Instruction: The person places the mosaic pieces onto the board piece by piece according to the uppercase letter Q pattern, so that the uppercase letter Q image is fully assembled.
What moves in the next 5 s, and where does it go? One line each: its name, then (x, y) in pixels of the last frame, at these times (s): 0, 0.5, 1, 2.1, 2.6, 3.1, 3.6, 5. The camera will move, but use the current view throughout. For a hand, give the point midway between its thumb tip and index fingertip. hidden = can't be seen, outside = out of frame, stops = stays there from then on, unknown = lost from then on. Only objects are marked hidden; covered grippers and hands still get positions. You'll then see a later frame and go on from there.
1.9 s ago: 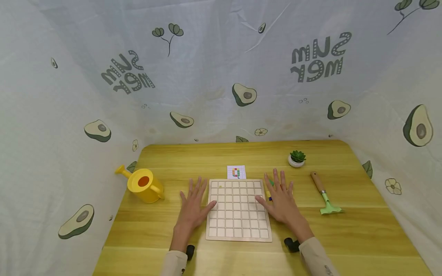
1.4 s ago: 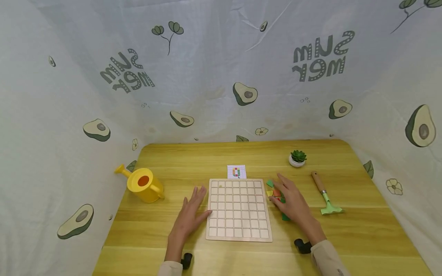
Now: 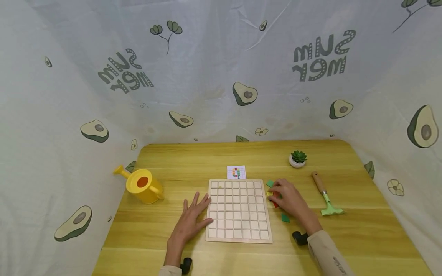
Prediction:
yellow quarter-circle mosaic piece: (269, 194) (269, 194) (270, 194) (267, 188) (260, 191) (251, 188) (244, 190) (228, 192)
right hand: (277, 196) (277, 198) (279, 197) (276, 188) (270, 191) (260, 191) (253, 190) (235, 189)

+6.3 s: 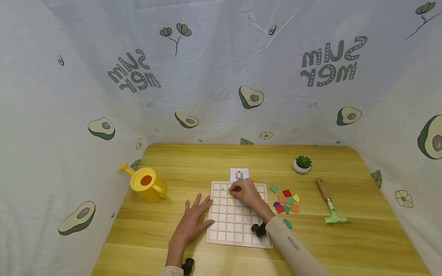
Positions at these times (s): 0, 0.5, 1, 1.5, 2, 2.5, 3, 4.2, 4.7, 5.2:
right hand: (237, 194) (239, 191) (271, 180) (291, 185) (298, 192) (297, 195) stops

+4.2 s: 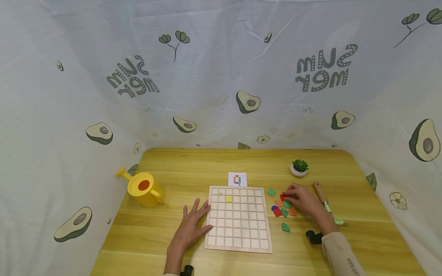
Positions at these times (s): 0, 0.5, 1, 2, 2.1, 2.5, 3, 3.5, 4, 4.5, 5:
red square mosaic piece: (284, 197) (283, 197) (284, 196) (285, 194) (285, 194) (287, 193) (283, 194) (272, 195) (261, 197) (248, 199) (242, 199)
right hand: (292, 199) (292, 199) (292, 197) (294, 197) (294, 196) (296, 196) (292, 194) (282, 194) (272, 196) (257, 198) (252, 198)

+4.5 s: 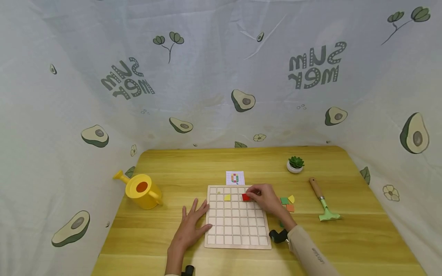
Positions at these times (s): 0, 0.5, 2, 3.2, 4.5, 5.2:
red square mosaic piece: (246, 197) (240, 197) (235, 197) stops
right hand: (254, 195) (249, 196) (243, 198) (243, 198) (285, 195) (299, 197)

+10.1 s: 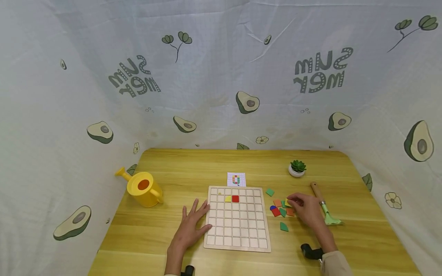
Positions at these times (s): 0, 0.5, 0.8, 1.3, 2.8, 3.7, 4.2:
yellow quarter-circle mosaic piece: (288, 203) (281, 202) (274, 201) (266, 201) (246, 199) (242, 199) (242, 199)
right hand: (298, 202) (291, 201) (284, 201) (274, 199) (252, 198) stops

